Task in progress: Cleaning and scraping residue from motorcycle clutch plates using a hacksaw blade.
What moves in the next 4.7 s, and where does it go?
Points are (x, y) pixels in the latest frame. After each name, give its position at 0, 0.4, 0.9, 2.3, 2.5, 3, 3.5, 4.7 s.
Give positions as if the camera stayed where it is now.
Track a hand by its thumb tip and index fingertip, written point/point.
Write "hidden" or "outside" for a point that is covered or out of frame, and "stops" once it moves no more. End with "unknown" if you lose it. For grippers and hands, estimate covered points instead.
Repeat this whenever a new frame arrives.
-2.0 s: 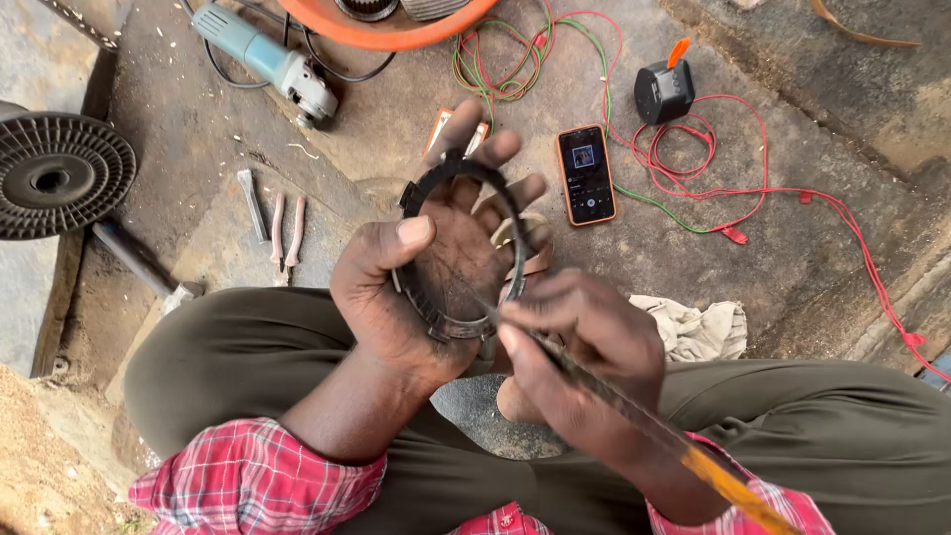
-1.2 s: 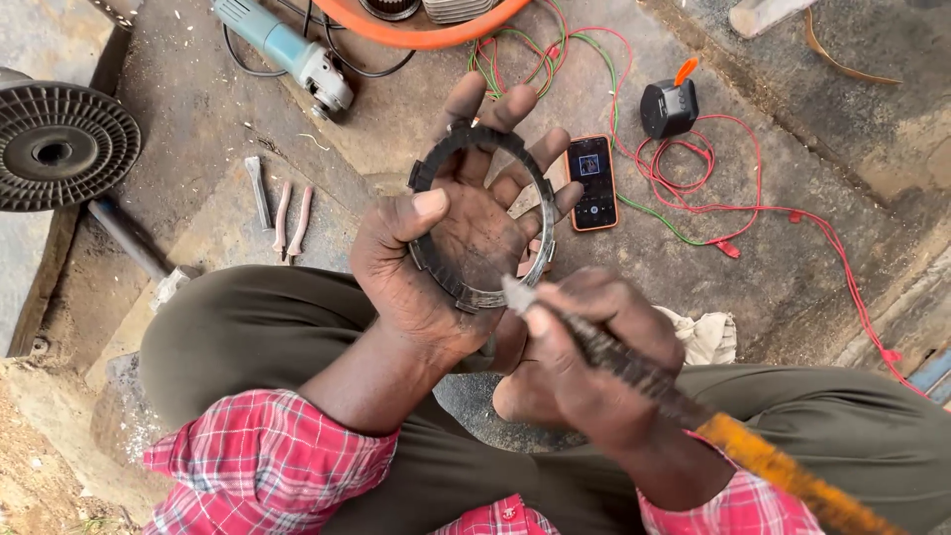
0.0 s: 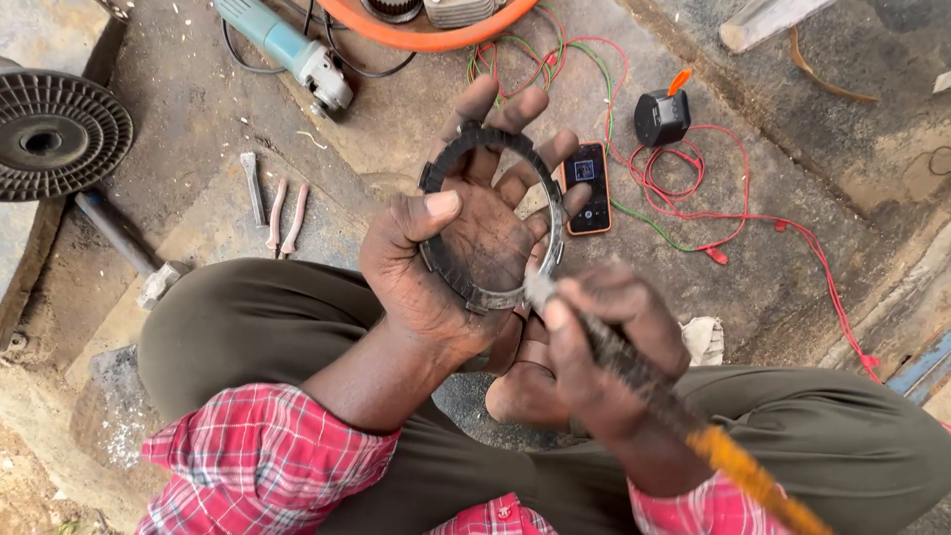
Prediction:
orange and black hacksaw blade: (684, 422) (687, 420) (698, 402) (711, 398) (680, 426) (687, 421) (658, 428) (717, 377)
right hand: (564, 296)/(577, 287) (557, 304)/(576, 298) (574, 282)/(586, 273) (580, 270)/(595, 267) (551, 298)/(567, 294) (554, 301)/(575, 291) (534, 298)/(552, 291) (584, 253)/(596, 247)

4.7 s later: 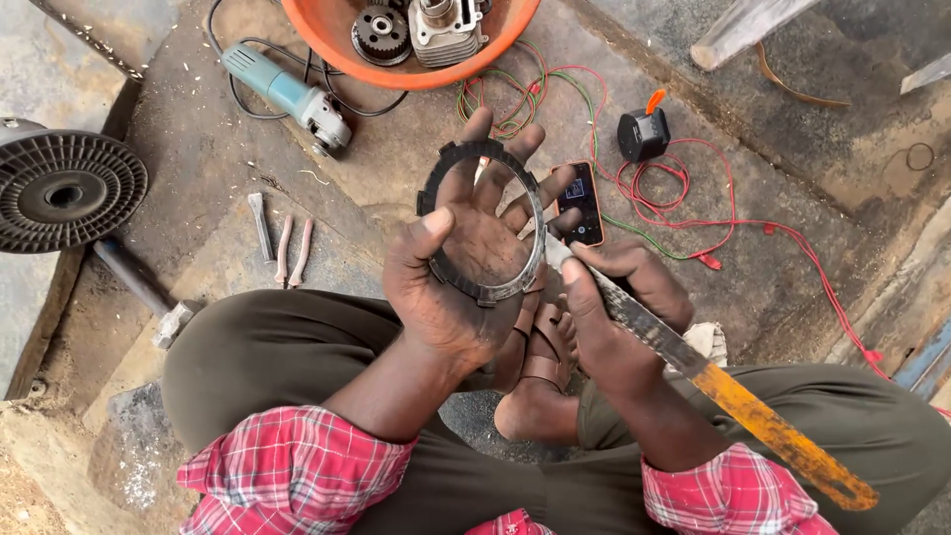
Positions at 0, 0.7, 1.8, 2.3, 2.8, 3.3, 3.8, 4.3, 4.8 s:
orange and black hacksaw blade: (701, 373) (684, 399) (681, 389) (685, 378) (701, 354) (700, 377) (693, 372) (678, 404) (680, 399)
left hand: (434, 220)/(487, 111) (446, 225)/(491, 112) (438, 225)/(481, 115) (433, 225)/(474, 115) (468, 245)/(477, 111) (485, 254)/(461, 116) (485, 231)/(470, 117) (457, 218)/(476, 118) (446, 214)/(471, 109)
right hand: (571, 265)/(582, 259) (542, 291)/(554, 283) (551, 285)/(561, 276) (549, 290)/(551, 279) (544, 289)/(540, 280) (536, 292)/(546, 279) (530, 290)/(538, 283) (517, 306)/(522, 296) (515, 302)/(526, 295)

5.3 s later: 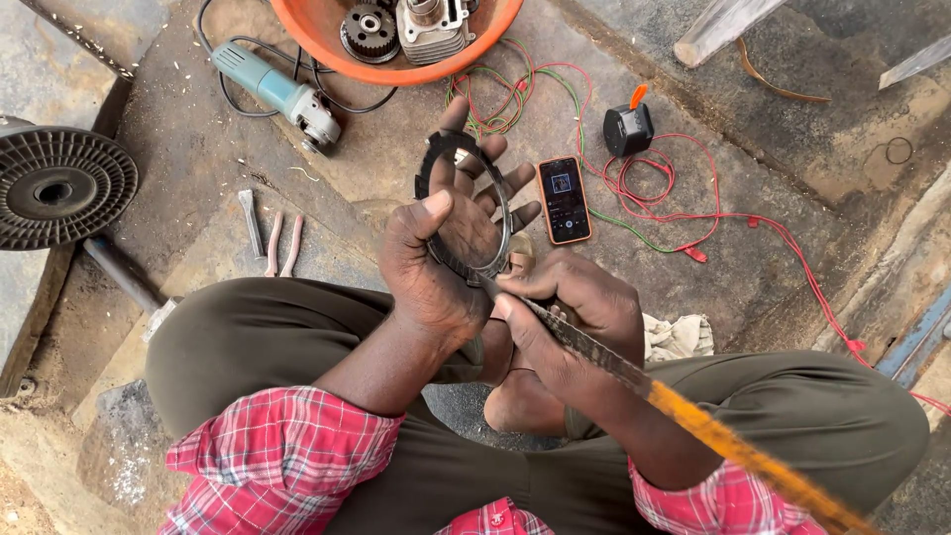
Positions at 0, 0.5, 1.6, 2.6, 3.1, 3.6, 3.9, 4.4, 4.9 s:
black clutch plate ring: (464, 207) (463, 203) (473, 207) (468, 208) (471, 211) (470, 213) (474, 209) (479, 214) (486, 209)
orange and black hacksaw blade: (661, 395) (661, 392) (656, 374) (673, 368) (687, 395) (697, 398) (693, 358) (687, 359) (712, 339)
left hand: (431, 205)/(460, 104) (440, 204)/(456, 100) (449, 208)/(476, 106) (427, 199)/(478, 109) (453, 228)/(467, 104) (448, 228)/(455, 94) (456, 227)/(466, 95) (435, 197)/(492, 111) (429, 181)/(514, 122)
right hand: (504, 298)/(509, 288) (500, 299)/(509, 289) (513, 281)/(521, 271) (517, 282)/(522, 272) (519, 298)/(522, 283) (515, 302)/(521, 290) (525, 286)/(527, 273) (521, 289)/(521, 274) (534, 287)/(541, 274)

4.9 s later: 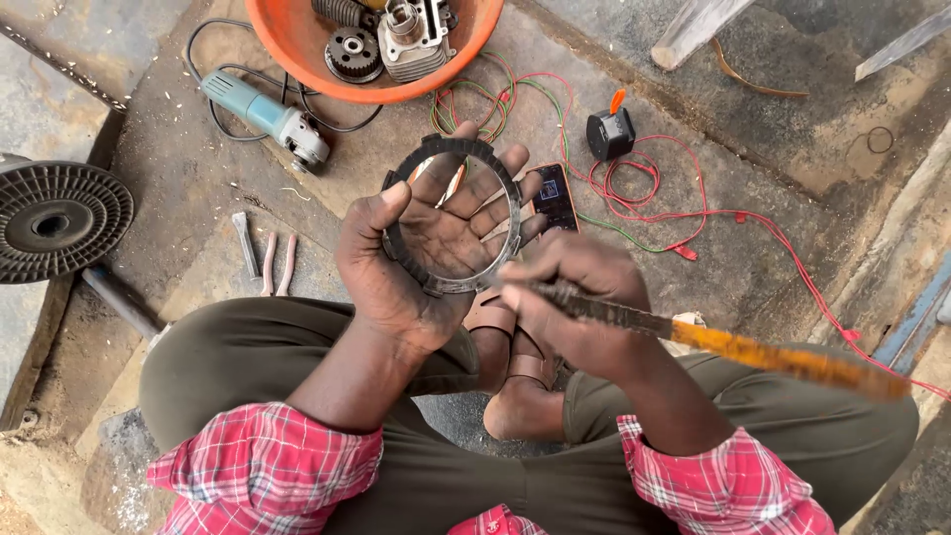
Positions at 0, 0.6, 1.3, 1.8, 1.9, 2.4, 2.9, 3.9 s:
black clutch plate ring: (452, 214) (465, 222) (452, 214) (455, 218) (459, 217) (449, 209) (438, 203) (429, 210)
orange and black hacksaw blade: (684, 333) (710, 260) (675, 254) (654, 258) (652, 256) (650, 245) (634, 269) (620, 262)
left hand: (390, 189)/(477, 127) (403, 187)/(506, 138) (390, 183)/(474, 127) (393, 189)/(474, 134) (397, 188)/(476, 131) (387, 185)/(465, 116) (377, 185)/(442, 109) (370, 207)/(416, 105)
right hand: (508, 289)/(514, 276) (539, 278)/(534, 265) (532, 251)/(524, 241) (527, 262)/(522, 251) (532, 260)/(527, 251) (523, 260)/(518, 251) (499, 273)/(492, 263) (509, 263)/(497, 251)

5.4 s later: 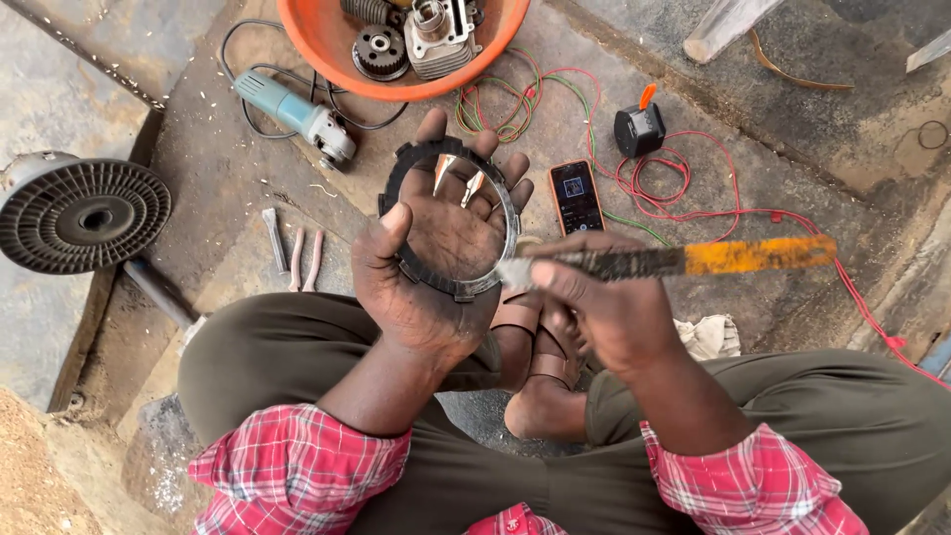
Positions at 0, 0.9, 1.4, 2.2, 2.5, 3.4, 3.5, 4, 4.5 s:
orange and black hacksaw blade: (672, 260) (673, 259) (671, 263) (675, 266) (673, 279) (669, 302) (682, 273) (676, 279) (662, 305)
left hand: (393, 215)/(443, 110) (401, 218)/(453, 105) (405, 221)/(452, 112) (408, 222)/(458, 116) (403, 220)/(453, 107) (404, 222)/(451, 109) (404, 229)/(454, 116) (388, 221)/(435, 110) (398, 239)/(425, 110)
right hand: (542, 271)/(530, 255) (541, 254)/(532, 242) (544, 259)/(532, 249) (544, 259)/(532, 253) (531, 268)/(521, 257) (534, 291)/(527, 278) (553, 272)/(543, 261) (546, 278)/(536, 269) (525, 295)/(521, 286)

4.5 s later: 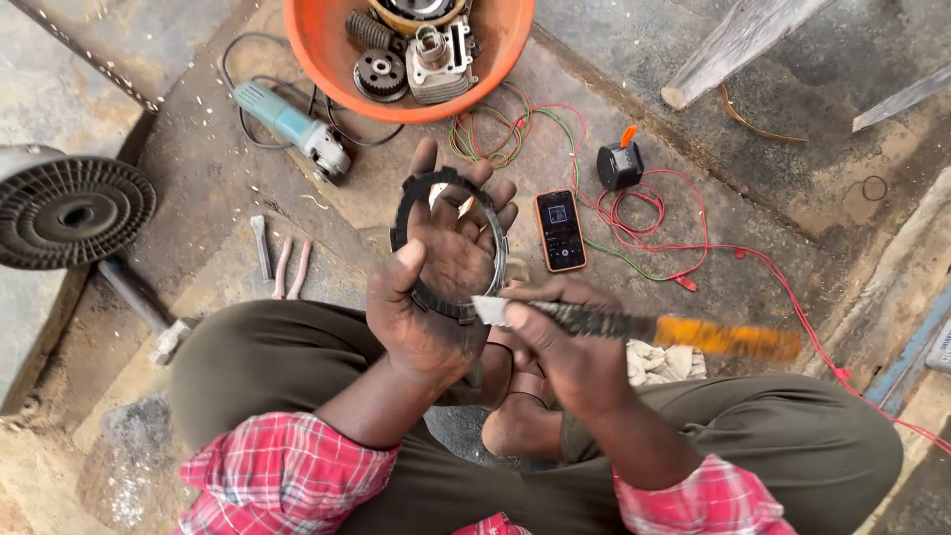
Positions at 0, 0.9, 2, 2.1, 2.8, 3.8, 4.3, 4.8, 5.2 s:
orange and black hacksaw blade: (640, 327) (671, 355) (675, 390) (667, 404) (685, 383) (689, 363) (690, 372) (673, 416) (647, 438)
left hand: (407, 255)/(432, 140) (418, 255)/(441, 147) (424, 255)/(443, 137) (423, 251)/(450, 134) (422, 248)/(454, 146) (433, 259)/(461, 144) (427, 252)/(464, 144) stops
right hand: (515, 313)/(511, 305) (523, 306)/(520, 293) (515, 317)/(519, 301) (507, 330)/(515, 310) (521, 310)/(521, 296) (532, 289)/(532, 277) (528, 305)/(535, 298) (507, 342)/(512, 328) (509, 339)/(511, 322)

